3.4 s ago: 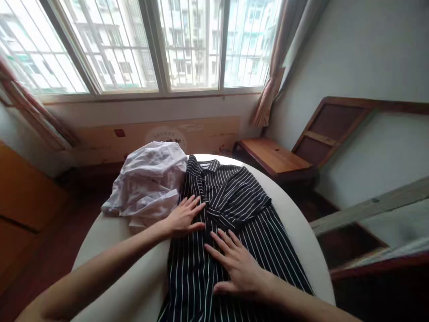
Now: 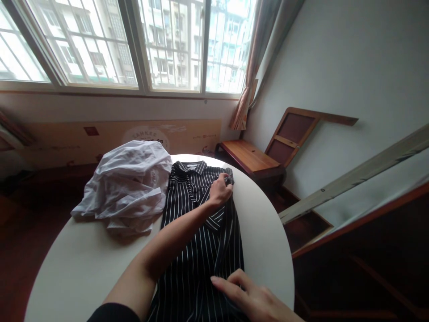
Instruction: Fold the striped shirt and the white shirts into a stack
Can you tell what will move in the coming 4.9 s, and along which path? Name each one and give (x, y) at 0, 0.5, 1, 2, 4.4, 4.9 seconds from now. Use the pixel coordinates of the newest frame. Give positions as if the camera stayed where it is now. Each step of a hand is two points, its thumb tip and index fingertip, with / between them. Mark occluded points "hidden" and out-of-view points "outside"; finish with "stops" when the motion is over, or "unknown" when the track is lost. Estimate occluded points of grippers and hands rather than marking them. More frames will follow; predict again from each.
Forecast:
black and white striped shirt: (201, 241) (195, 235) (194, 224) (197, 226) hidden hidden
left hand: (228, 185)/(227, 177) (191, 197)/(191, 188) (196, 173)/(201, 168) (203, 224)/(201, 200) unknown

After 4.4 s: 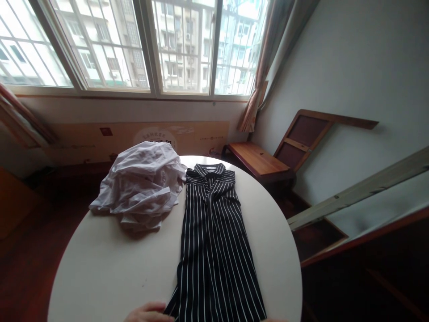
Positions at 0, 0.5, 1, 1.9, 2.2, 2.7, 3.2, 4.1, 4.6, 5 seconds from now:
black and white striped shirt: hidden hidden (213, 214) (211, 214) (212, 212) (214, 215) (217, 216) (224, 193) stops

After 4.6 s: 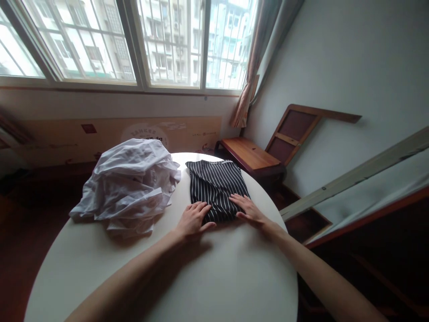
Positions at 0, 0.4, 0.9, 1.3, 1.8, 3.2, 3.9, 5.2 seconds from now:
black and white striped shirt: (217, 190) (219, 192) (222, 190) (222, 190) (234, 218) (226, 193) (231, 178) (226, 182)
left hand: (214, 221)/(212, 206) (198, 209)/(197, 211) (203, 221)/(209, 209) (197, 214)/(204, 209) (197, 155)/(203, 159) (221, 223)/(220, 203) (237, 198)/(230, 186) (147, 150)/(153, 149)
right hand: (233, 215)/(230, 199) (243, 221)/(239, 208) (259, 215)/(242, 203) (250, 208)/(244, 205) (250, 160)/(245, 161) (223, 204)/(226, 190) (232, 182)/(237, 172) (234, 180)/(237, 178)

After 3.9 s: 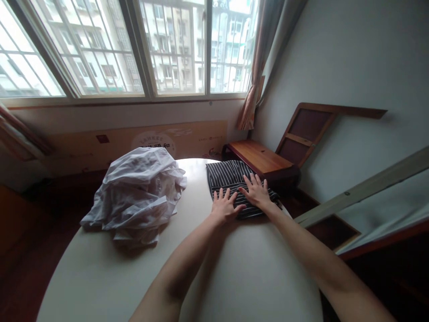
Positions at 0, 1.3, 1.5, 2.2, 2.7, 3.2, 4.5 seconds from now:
black and white striped shirt: (236, 186) (231, 190) (228, 198) stops
white button-up shirt: (137, 193) (123, 198) (149, 213) (191, 257) (182, 267) (191, 235) (185, 227)
left hand: (244, 206)/(237, 193) (147, 160)/(153, 158) (217, 238)/(225, 231) (172, 237)/(161, 225) (157, 208)/(155, 205) (159, 212)/(154, 197) (160, 153)/(154, 145)
right hand: (239, 188)/(243, 178) (240, 186)/(244, 184) (221, 190)/(214, 196) (245, 226)/(247, 228) (243, 287)/(224, 249) (212, 182)/(212, 183) unknown

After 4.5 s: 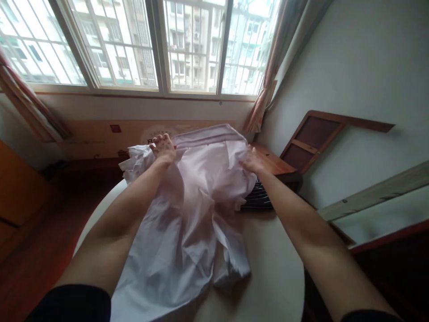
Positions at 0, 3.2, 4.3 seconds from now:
white button-up shirt: (194, 210) (196, 198) (195, 186)

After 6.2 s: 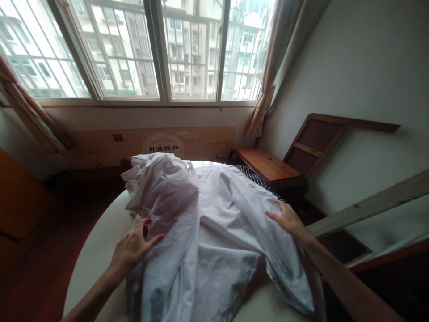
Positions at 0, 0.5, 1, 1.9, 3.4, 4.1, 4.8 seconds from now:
white button-up shirt: (211, 233) (211, 231) (210, 228) (208, 231) (217, 242) (216, 247) (213, 247)
left hand: (157, 227)/(147, 218) (137, 204)/(131, 214) (232, 288)/(228, 269) unknown
right hand: (268, 209)/(273, 201) (276, 198)/(279, 200) (237, 222)/(235, 216) (258, 255)/(250, 242) unknown

